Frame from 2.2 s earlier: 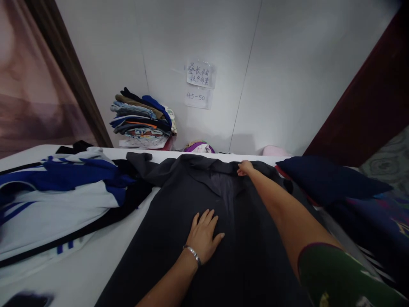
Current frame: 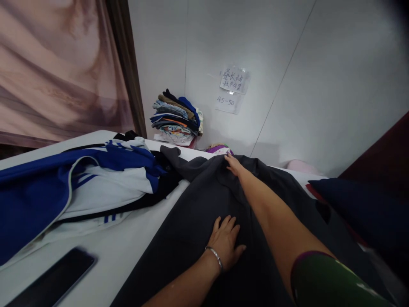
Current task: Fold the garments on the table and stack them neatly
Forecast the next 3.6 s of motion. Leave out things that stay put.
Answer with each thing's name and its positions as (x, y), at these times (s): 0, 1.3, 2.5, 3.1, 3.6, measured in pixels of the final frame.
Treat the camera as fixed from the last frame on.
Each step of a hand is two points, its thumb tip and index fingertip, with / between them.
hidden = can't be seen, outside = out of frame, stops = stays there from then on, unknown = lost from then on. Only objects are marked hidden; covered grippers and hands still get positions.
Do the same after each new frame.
dark gray coat: (233, 239) (236, 252) (240, 257) (241, 257) (241, 249)
left hand: (246, 248)/(242, 227) (243, 239)/(240, 222) stops
right hand: (225, 155)/(227, 151) (383, 306)/(386, 290) outside (294, 226)/(293, 221) (255, 182)/(255, 185)

